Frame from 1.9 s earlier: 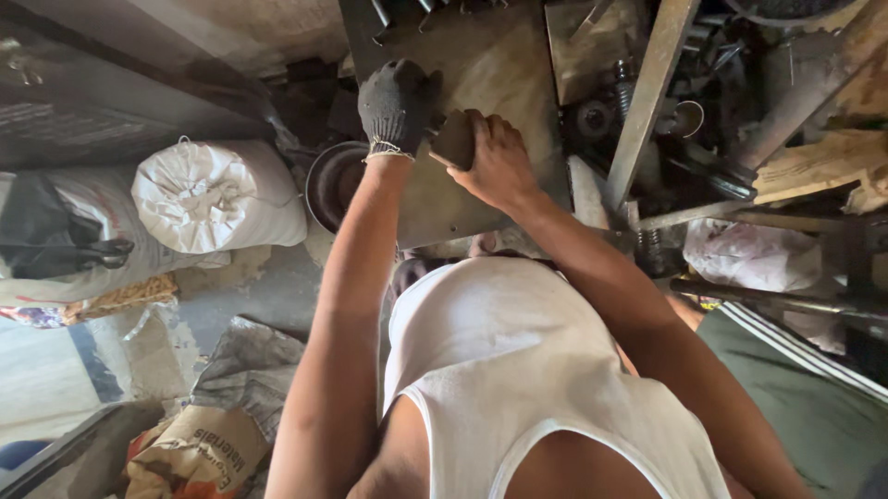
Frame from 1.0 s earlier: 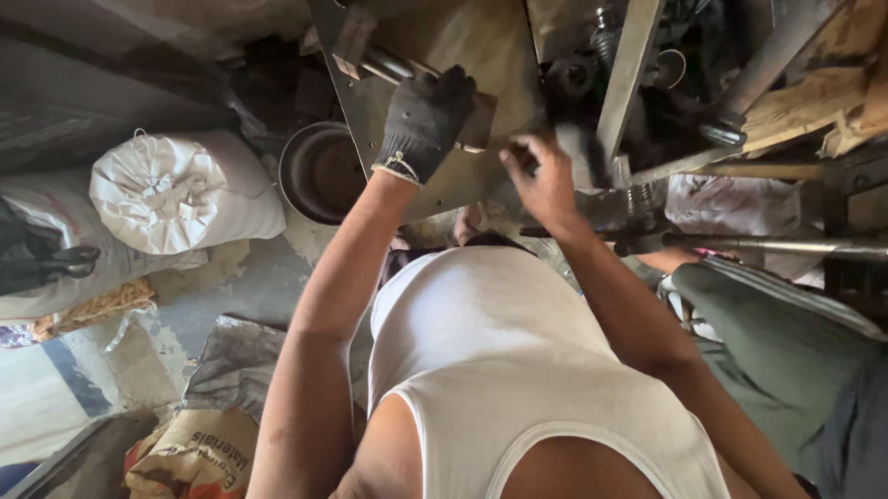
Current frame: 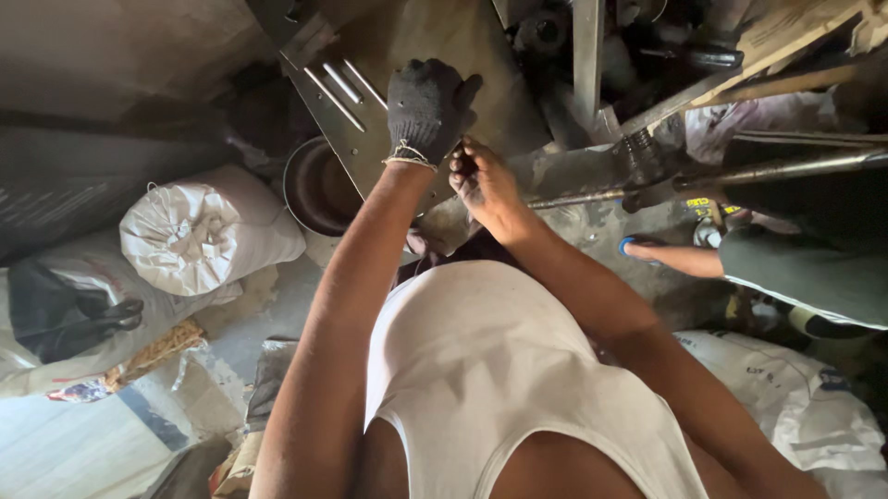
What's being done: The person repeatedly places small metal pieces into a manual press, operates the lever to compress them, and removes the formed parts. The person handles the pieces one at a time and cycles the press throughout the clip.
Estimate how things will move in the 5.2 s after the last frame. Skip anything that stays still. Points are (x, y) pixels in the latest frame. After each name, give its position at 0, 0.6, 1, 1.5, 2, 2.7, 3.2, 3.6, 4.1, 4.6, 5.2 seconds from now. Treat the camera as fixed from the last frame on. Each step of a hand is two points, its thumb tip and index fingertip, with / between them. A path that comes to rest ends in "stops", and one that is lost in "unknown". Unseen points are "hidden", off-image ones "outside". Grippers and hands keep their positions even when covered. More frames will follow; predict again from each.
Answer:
rectangular steel mold block: (466, 121) (473, 125) (471, 127) (479, 123) (477, 118) (472, 123) (470, 130) (467, 128) (459, 127) (423, 125) (423, 125)
left hand: (481, 94)/(459, 96) (482, 89)/(462, 98) (471, 117)/(473, 92) (487, 83)/(464, 98) (479, 109)/(480, 86) (479, 100)/(472, 91) (479, 97)/(457, 112) (472, 118)/(471, 95) (460, 85)/(446, 62) (391, 165)/(388, 152) (465, 189)/(455, 149)
right hand: (469, 145)/(466, 144) (470, 146)/(461, 146) (472, 149)/(470, 149) (469, 151)/(473, 152) (477, 143)/(475, 151) (470, 148)/(466, 150) (474, 149)/(473, 153) (467, 153)/(470, 163) (485, 168)/(484, 168) (480, 163)/(476, 164) (500, 172)/(498, 145)

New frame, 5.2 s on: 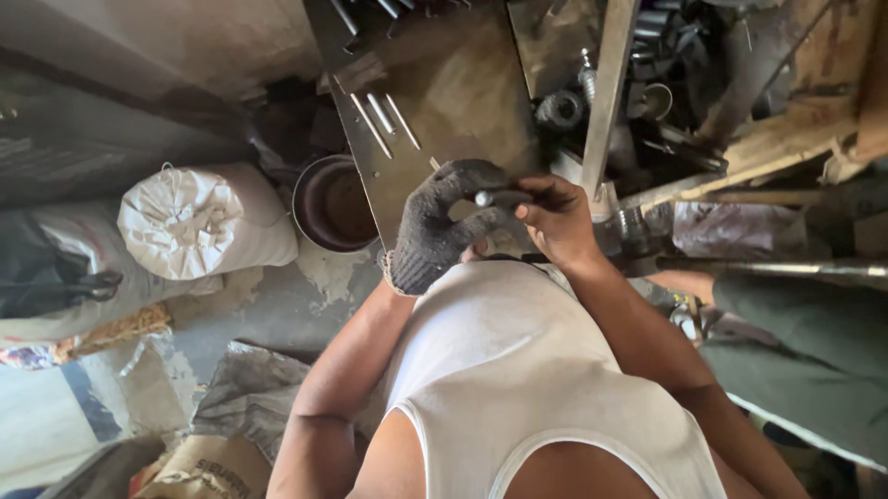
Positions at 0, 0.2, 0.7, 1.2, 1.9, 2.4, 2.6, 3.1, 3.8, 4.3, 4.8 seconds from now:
rectangular steel mold block: (455, 151) (455, 151) (455, 151) (455, 151) (474, 184) (476, 174) (460, 159) (423, 136) (430, 145) (430, 145) (438, 139)
mold plate with three steel pins: (372, 97) (372, 97) (372, 97) (372, 97) (381, 115) (419, 130) (394, 120) (394, 115) (415, 129) stops
small steel mold end cap: hidden hidden hidden hidden hidden hidden hidden hidden hidden (509, 170) (476, 171)
black molded cylindrical part: (504, 198) (489, 203) (472, 46) hidden hidden hidden hidden hidden hidden hidden hidden
left hand: (498, 218)/(497, 181) (499, 223)/(495, 183) (400, 189)/(394, 172) (413, 207)/(406, 190) (388, 90)/(374, 55) (408, 110)/(387, 93) (388, 106)/(384, 86) (403, 116)/(406, 110) (558, 14)/outside (508, 198)/(510, 179) (416, 102)/(412, 109)
right hand: (520, 210)/(523, 185) (503, 204)/(500, 176) (488, 60)/(481, 61) (482, 7)/outside (470, 213)/(492, 148) (467, 198)/(493, 150) (452, 185)/(478, 136) (422, 176)/(447, 112) (675, 245)/(669, 238) (525, 182)/(518, 182) (486, 173)/(481, 176)

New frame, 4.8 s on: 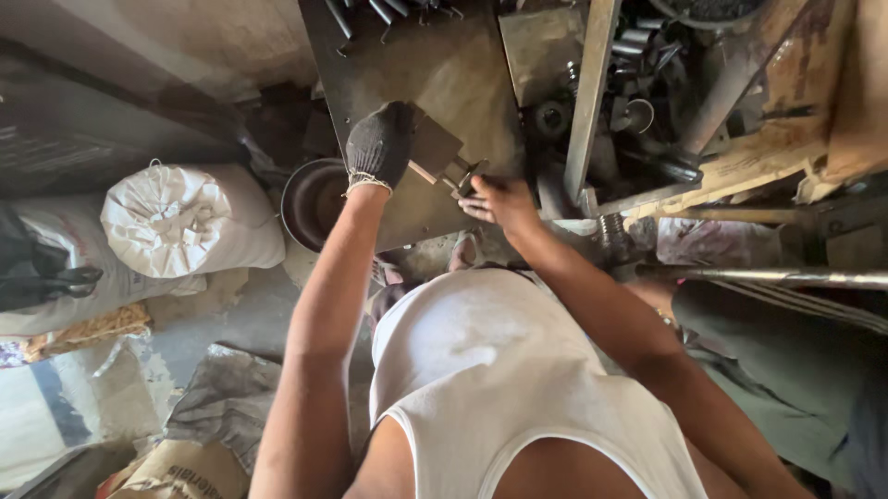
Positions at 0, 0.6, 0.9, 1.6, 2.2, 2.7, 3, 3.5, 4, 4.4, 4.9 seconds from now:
rectangular steel mold block: (431, 147) (439, 170) (463, 152) (559, 43) (555, 25) (552, 42) (561, 37) (576, 29) stops
small steel mold end cap: (468, 180) (458, 196) (483, 175) (579, 73) hidden hidden hidden (581, 60) stops
press screw with long steel crossbar handle: (622, 272) (622, 272) (622, 272) (622, 272) (622, 272) (622, 272) (622, 272) (619, 262) (607, 258) (607, 272) (594, 252)
left hand: (412, 110)/(407, 117) (459, 217)/(388, 157) (481, 178)/(433, 125) (570, 77)/(527, 5) (568, 68)/(535, 11) (553, 72)/(536, 29) (556, 60)/(539, 15) (442, 188)/(438, 161) (504, 328)/(481, 311) (505, 326)/(480, 323) (514, 300)/(500, 302)
right hand: (477, 183)/(472, 186) (553, 208)/(552, 173) (610, 185)/(626, 164) (607, 176)/(617, 164) (580, 13)/(574, 14) outside (654, 160)/(687, 128) (707, 263)/(719, 246) (604, 285)/(586, 267) (749, 202)/(722, 198) (846, 97)/(828, 88)

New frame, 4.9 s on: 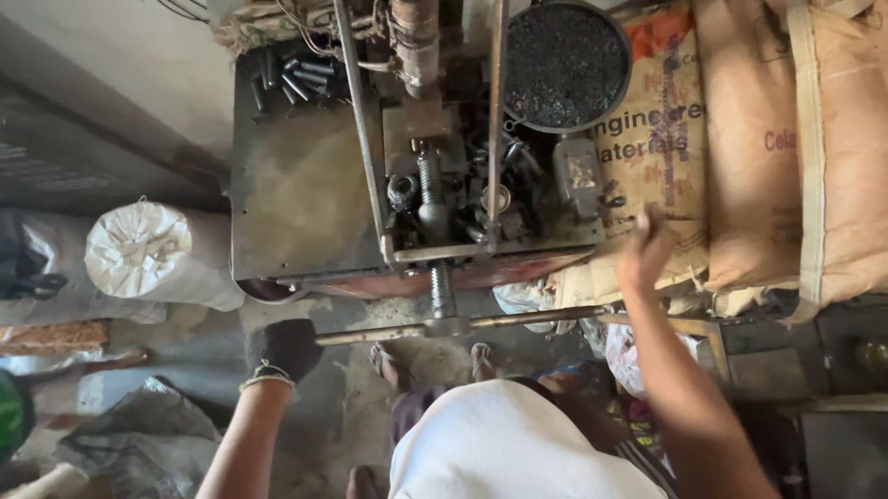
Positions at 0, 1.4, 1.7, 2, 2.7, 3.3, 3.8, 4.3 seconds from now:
press screw with long steel crossbar handle: (445, 326) (454, 344) (456, 342) (458, 344) (457, 344) (454, 343) (455, 344) (453, 323)
left hand: (320, 340)/(311, 340) (334, 366)/(317, 365) (331, 365)/(318, 366) (336, 364)/(319, 364) (333, 365)/(319, 364) (333, 362)/(319, 361) (324, 368)/(317, 367) (324, 340)/(317, 338)
right hand: (641, 216)/(640, 208) (589, 145)/(596, 128) (591, 144)/(597, 125) (593, 146)/(599, 125) (597, 149)/(603, 128) (594, 151)/(597, 136) (617, 145)/(619, 127) (605, 188)/(602, 184)

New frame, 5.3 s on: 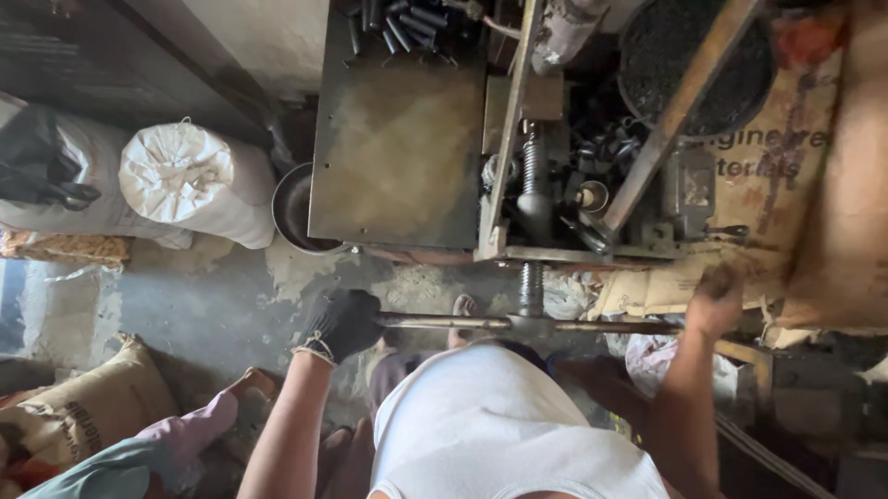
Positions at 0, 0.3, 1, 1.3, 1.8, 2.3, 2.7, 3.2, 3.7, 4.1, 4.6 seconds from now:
rectangular steel mold block: (542, 97) (542, 97) (542, 97) (542, 97) (542, 97) (532, 102) (475, 100) (370, 124) (378, 128) (380, 130) (372, 118)
small steel mold end cap: (538, 123) hidden hidden hidden hidden hidden hidden (385, 155) (395, 167) (398, 169) (414, 208)
press screw with long steel crossbar handle: (531, 324) (542, 326) (489, 290) (540, 319) (509, 328) stops
left hand: (378, 326)/(369, 321) (387, 320)/(379, 317) (369, 209)/(377, 199) (369, 219)/(378, 206) (429, 197)/(434, 173) (537, 112)/(524, 38) (469, 125)/(478, 53) (375, 137)/(338, 82) (361, 120)/(342, 81) (366, 117)/(351, 82) (355, 153)/(349, 131)
right hand: (717, 265)/(716, 264) (714, 305)/(700, 297) (351, 300)/(356, 278) (408, 291)/(425, 283) (484, 189)/(484, 192) (570, 109)/(575, 109) (541, 116)/(545, 114) (377, 196)/(396, 167) (374, 166)/(411, 140) (377, 168)/(409, 147) (383, 216)/(434, 184)

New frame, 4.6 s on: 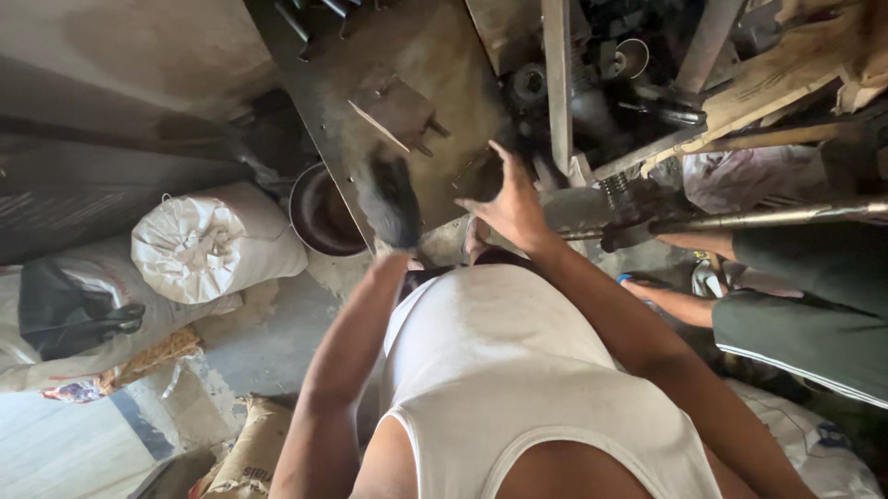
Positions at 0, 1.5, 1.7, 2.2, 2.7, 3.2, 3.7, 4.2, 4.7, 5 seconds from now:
rectangular steel mold block: (394, 112) (408, 131) (394, 147) (407, 147) (460, 151) (453, 149) (453, 156) (453, 172) (456, 168) (450, 159)
left hand: (397, 157)/(379, 139) (384, 107)/(378, 86) (401, 172)/(360, 122) (411, 160)/(398, 126) (458, 171)/(458, 127) (449, 158)/(451, 129) (448, 166)/(455, 127) (447, 188)/(454, 138) (452, 181)/(459, 127) (439, 168)/(432, 137)
right hand: (461, 202)/(494, 142) (537, 151)/(542, 141) (426, 178)/(419, 126) (416, 178)/(423, 118) (435, 177)/(439, 145) (424, 181)/(436, 139) (423, 178)/(434, 142) (431, 198)/(431, 175) (437, 193)/(435, 171) (428, 184)/(434, 145)

